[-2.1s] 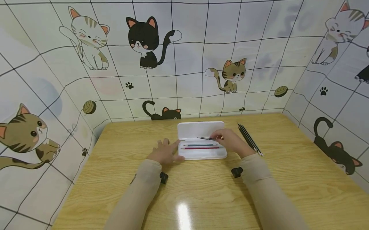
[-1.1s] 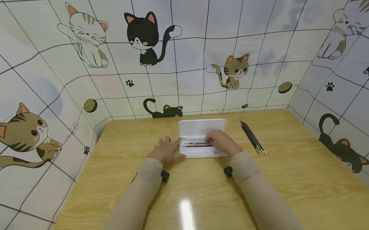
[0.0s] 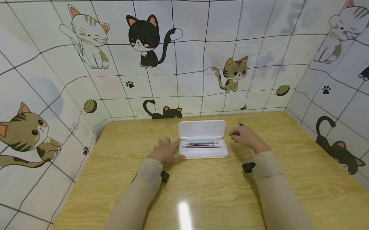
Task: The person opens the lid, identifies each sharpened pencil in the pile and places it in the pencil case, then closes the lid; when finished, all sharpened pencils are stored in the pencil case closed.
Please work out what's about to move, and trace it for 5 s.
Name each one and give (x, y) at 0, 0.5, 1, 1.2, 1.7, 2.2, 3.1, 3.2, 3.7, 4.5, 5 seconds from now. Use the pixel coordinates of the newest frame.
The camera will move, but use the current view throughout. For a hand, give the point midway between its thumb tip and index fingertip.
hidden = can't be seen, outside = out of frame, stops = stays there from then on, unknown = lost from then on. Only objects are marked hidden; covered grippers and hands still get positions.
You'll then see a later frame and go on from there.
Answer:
black sharpened pencil: hidden hidden hidden hidden (246, 139) (246, 140) (242, 133) (242, 131) (243, 126) (233, 118) (219, 128)
right hand: (233, 137) (254, 140) (252, 146) (253, 148) (253, 147) (252, 147) (248, 139) (247, 137) (248, 133) (241, 126) (231, 133)

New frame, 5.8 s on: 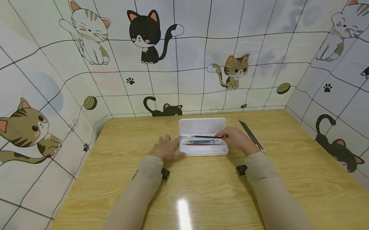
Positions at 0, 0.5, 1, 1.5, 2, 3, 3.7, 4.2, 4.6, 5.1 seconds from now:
right hand: (222, 137) (219, 140) (218, 141) (217, 141) (217, 141) (222, 137) (247, 132) (255, 139) (255, 140) (252, 141)

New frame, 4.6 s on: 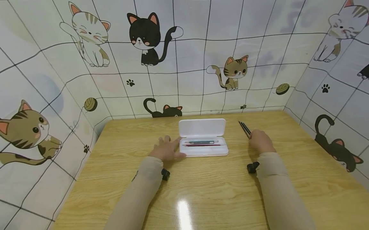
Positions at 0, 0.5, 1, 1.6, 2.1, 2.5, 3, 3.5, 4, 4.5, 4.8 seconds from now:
dark striped sharpened pencil: hidden (246, 136) (244, 135) (244, 135) (246, 134) (246, 132) (248, 126) (247, 120) (244, 115) (240, 111) (234, 113)
right hand: (255, 141) (251, 142) (251, 143) (250, 138) (252, 137) (251, 135) (252, 129) (252, 125) (250, 122) (246, 119) (241, 121)

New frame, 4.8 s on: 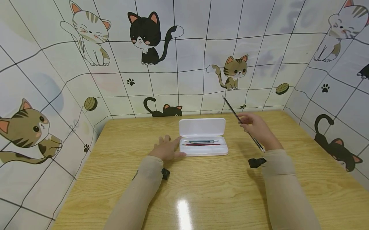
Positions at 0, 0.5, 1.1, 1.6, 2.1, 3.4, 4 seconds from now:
dark striped sharpened pencil: (234, 112) (220, 121) (212, 127) (205, 136) (201, 141) hidden hidden
right hand: (241, 120) (231, 127) (225, 131) (221, 136) (215, 140) (224, 119) (226, 121)

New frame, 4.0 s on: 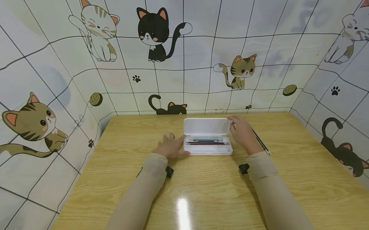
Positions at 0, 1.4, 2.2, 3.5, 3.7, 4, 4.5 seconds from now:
right hand: (232, 121) (233, 124) (234, 128) (235, 135) (235, 136) (234, 137) (233, 139)

